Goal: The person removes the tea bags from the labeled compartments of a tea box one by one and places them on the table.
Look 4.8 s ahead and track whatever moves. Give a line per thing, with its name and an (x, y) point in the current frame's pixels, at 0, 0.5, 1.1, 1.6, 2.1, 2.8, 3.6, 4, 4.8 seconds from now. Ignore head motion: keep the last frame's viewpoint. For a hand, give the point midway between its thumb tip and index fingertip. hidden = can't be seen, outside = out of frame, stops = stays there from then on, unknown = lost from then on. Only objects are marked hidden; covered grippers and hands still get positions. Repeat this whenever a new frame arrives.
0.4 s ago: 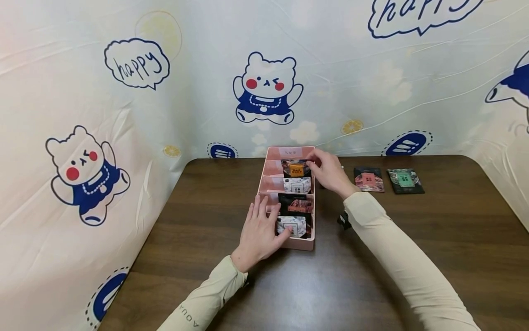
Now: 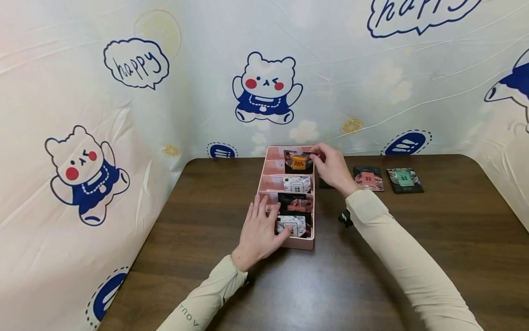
tea bag with orange label: (298, 163) (305, 160) (329, 162) (336, 173) (333, 190) (334, 207) (334, 209) stops
right hand: (303, 155) (311, 151) (337, 152) (343, 164) (337, 180) (338, 196) (337, 198) (338, 197) (329, 186)

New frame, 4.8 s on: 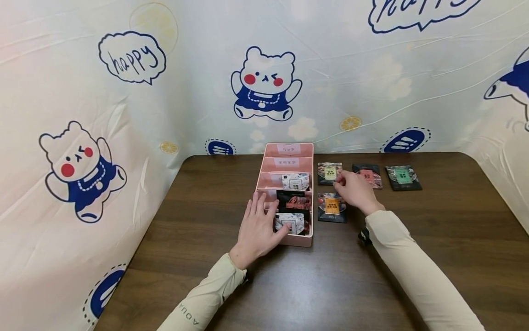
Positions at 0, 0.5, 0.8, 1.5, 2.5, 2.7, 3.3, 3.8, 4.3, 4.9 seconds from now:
white and black tea bag: (296, 182) (296, 182) (296, 182) (295, 182) (296, 180) (296, 178) (295, 177) (295, 173) (303, 170) (330, 172)
right hand: (328, 183) (303, 172) (297, 173) (296, 174) (296, 172) (296, 171) (297, 169) (297, 164) (306, 158) (335, 159)

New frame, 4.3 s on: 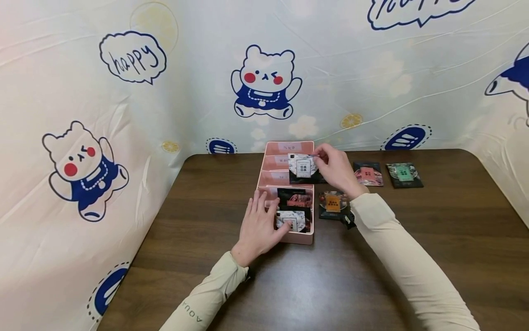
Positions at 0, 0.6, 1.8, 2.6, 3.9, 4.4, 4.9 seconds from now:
white and black tea bag: (303, 168) (330, 170) (375, 191) (377, 206) stops
right hand: (306, 156) (335, 157) (378, 178) (379, 193) (378, 193) (348, 186) (306, 192)

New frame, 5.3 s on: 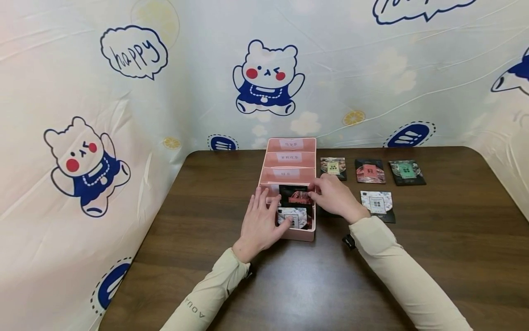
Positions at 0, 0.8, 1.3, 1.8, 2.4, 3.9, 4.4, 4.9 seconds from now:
tea bag with red label: (297, 196) (295, 197) (293, 197) (293, 197) (297, 194) (325, 171) (362, 174) (395, 183)
right hand: (302, 193) (300, 200) (296, 200) (296, 198) (300, 188) (334, 164) (371, 166) (404, 172)

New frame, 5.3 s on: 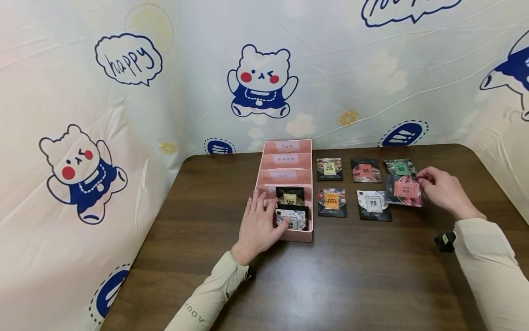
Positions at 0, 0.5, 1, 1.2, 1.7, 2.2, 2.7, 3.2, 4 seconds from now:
tea bag with red label: (405, 190) (413, 200) (415, 206) stops
right hand: (412, 178) (417, 188) (419, 195) (419, 196) (419, 197) (419, 192) (399, 180) (343, 172) (295, 191)

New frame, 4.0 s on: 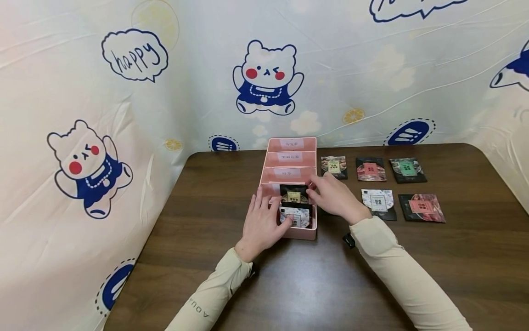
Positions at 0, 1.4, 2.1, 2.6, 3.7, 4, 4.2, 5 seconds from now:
tea bag with pale yellow label: (294, 195) (292, 197) (295, 194) (300, 187) (328, 181) (334, 185) (338, 191) (338, 215)
right hand: (300, 189) (294, 194) (298, 186) (305, 175) (337, 170) (344, 175) (345, 180) (344, 203)

